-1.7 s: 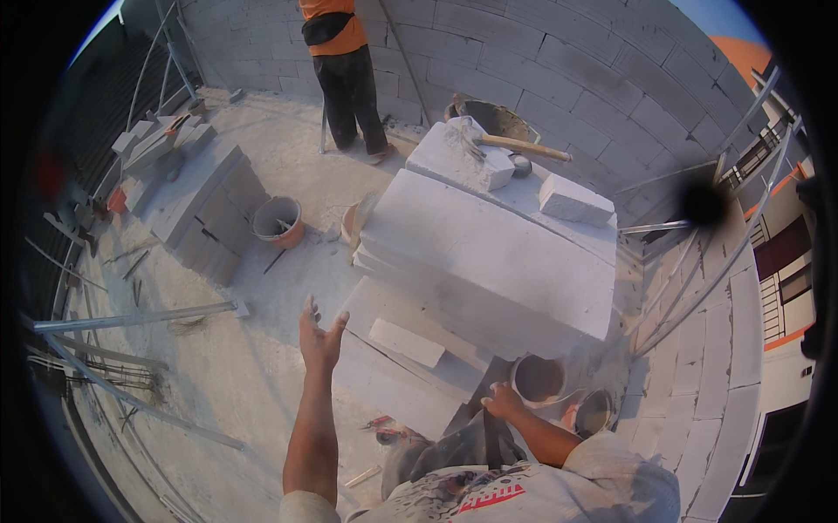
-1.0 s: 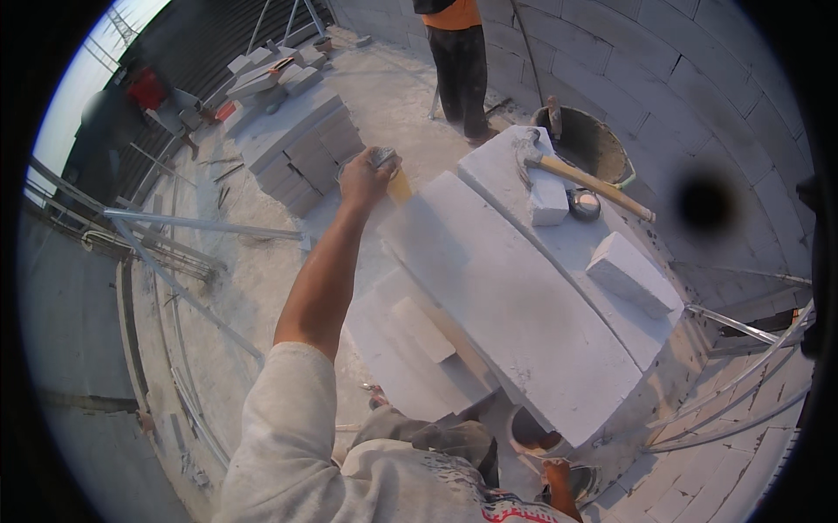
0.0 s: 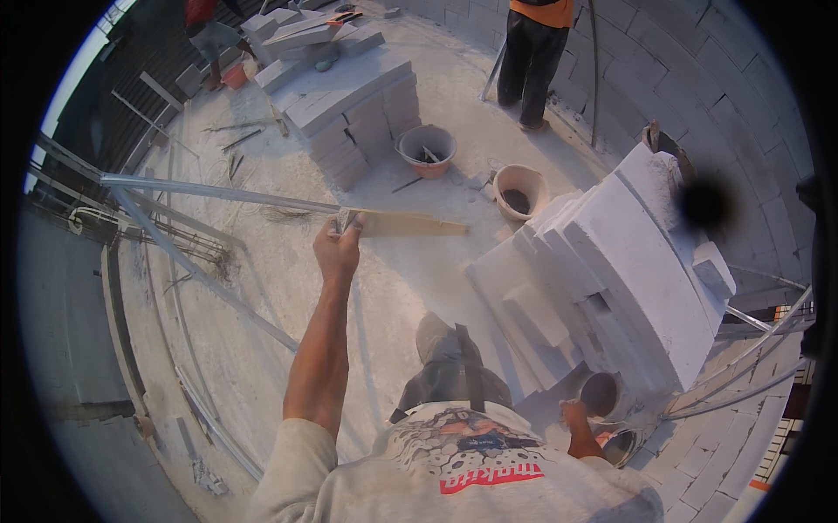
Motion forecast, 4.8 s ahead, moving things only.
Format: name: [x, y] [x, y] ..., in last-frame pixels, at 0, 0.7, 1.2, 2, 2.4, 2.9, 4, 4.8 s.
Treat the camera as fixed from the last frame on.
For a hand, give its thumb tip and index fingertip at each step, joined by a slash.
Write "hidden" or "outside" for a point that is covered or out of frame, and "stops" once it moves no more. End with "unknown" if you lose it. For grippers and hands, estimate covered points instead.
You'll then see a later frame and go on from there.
hand saw with yellow blade: [398, 224] [304, 104] [307, 89] [321, 113] [378, 139] stops
left hand: [361, 217]/[356, 220] [288, 74]/[286, 82] [288, 53]/[288, 60] [345, 142]/[340, 147] [427, 145]/[417, 151] [647, 294]/[654, 278] [615, 279]/[584, 264] [688, 215]/[675, 201]
right hand: [559, 403]/[561, 408] [488, 285]/[491, 291] [385, 328]/[384, 338] [334, 369]/[333, 375] [337, 411]/[339, 414] [264, 416]/[259, 412] outside [622, 497]/[619, 498]

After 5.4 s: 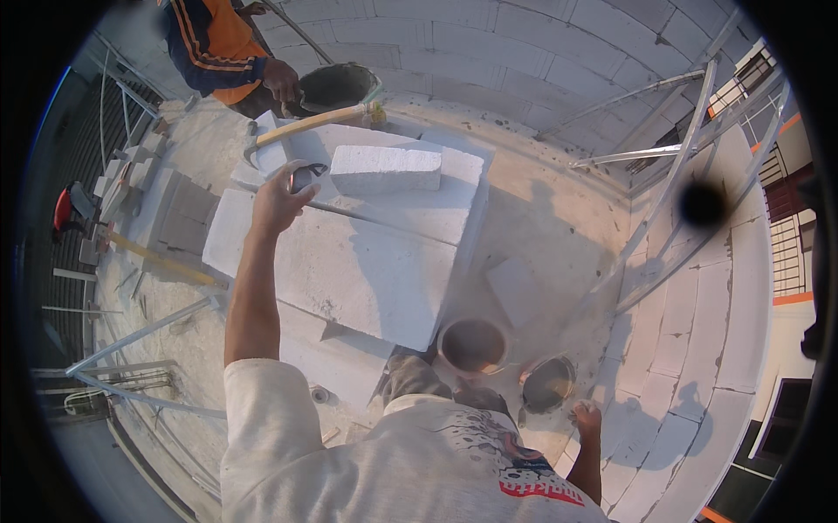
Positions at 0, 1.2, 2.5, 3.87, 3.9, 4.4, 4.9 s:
silver tape measure: [304, 179] [333, 439] [417, 397] [441, 409] [444, 404] [498, 372] [454, 384]
large white concrete block: [338, 268] [323, 259] [320, 270] stops
left hand: [314, 187]/[303, 168] [319, 421]/[332, 425] [444, 401]/[397, 382] [428, 387]/[430, 389] [427, 386]/[431, 388] [467, 362]/[470, 362] [421, 377]/[416, 379]
right hand: [577, 408]/[576, 404] [453, 273]/[452, 265] [461, 339]/[461, 316] [388, 321]/[376, 316] [378, 312]/[361, 308] [371, 303]/[361, 320] [338, 326]/[339, 335]

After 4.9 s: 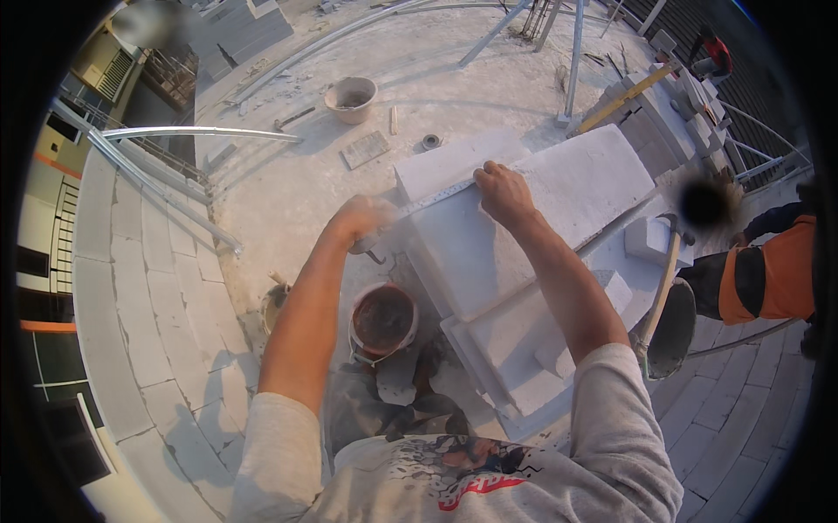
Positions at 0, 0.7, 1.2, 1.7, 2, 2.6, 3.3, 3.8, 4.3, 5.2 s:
silver tape measure: [363, 241] [372, 238] [371, 238] [359, 245] [364, 245] [373, 254] [426, 360] [456, 343] [493, 393] [317, 337]
left hand: [392, 219]/[393, 215] [398, 221]/[396, 220] [398, 221]/[397, 222] [390, 222]/[388, 221] [396, 218]/[394, 217] [404, 223]/[402, 227] [463, 333]/[461, 340] [456, 289]/[457, 293] [438, 334]/[438, 296] [253, 271]/[279, 279]
right hand: [488, 188]/[480, 183] [459, 199]/[452, 194] [461, 199]/[455, 193] [470, 201]/[463, 190] [470, 194]/[463, 187] [466, 196]/[462, 191] [532, 303]/[527, 294] [443, 365]/[465, 319] [471, 401]/[514, 375] [308, 362]/[321, 326]

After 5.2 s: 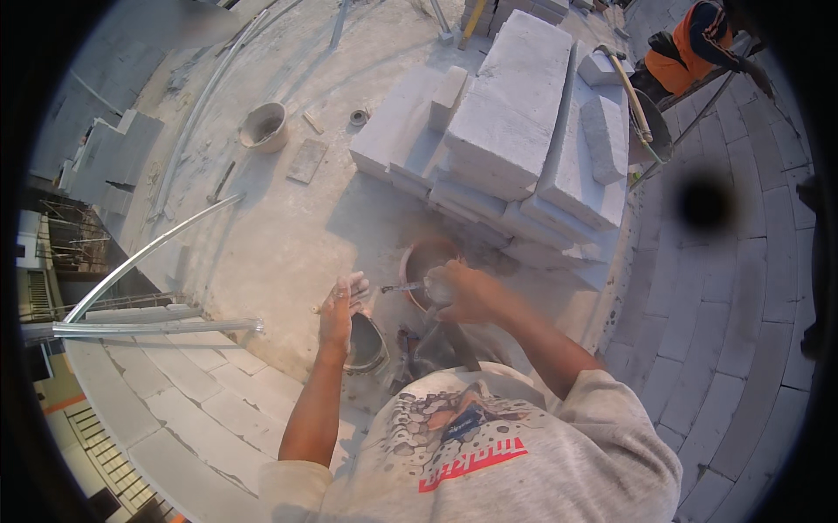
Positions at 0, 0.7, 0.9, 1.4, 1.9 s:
silver tape measure: [439, 288] [471, 244] [586, 188] [598, 198] [598, 198]
left hand: [339, 277]/[358, 276] [434, 173]/[446, 194] [378, 137]/[382, 159] [318, 121]/[318, 141] [326, 117]/[323, 135]
right hand: [446, 316]/[433, 278] [478, 273]/[468, 225] [567, 193]/[600, 174] [538, 169]/[565, 183] [544, 176]/[563, 195]

